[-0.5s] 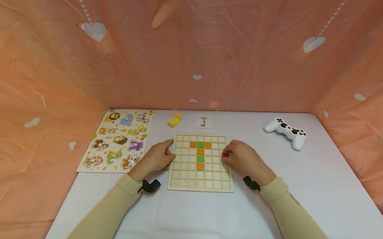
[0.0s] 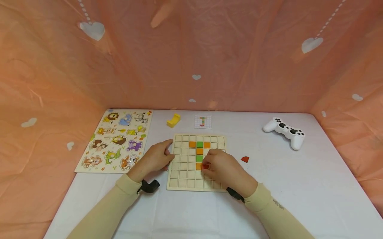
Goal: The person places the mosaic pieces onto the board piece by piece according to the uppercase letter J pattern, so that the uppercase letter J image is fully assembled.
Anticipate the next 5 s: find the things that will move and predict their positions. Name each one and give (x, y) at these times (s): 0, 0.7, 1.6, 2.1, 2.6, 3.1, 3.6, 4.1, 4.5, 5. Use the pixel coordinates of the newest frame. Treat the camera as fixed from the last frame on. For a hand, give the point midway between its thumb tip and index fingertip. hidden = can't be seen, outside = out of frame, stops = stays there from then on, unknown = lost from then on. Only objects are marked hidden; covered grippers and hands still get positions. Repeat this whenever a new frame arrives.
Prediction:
red quarter-circle mosaic piece: (205, 166) (200, 171) (200, 173) (199, 174) (199, 174) (199, 174) (199, 174) (199, 174) (199, 174) hidden
red quarter-circle mosaic piece: (245, 159) (245, 159) (245, 159) (245, 159) (245, 159) (244, 159) (241, 158) (228, 157) (205, 163) (191, 173)
right hand: (201, 170) (197, 175) (198, 175) (201, 171) (236, 162) (242, 163) (241, 162) (228, 160) (203, 165) (191, 175)

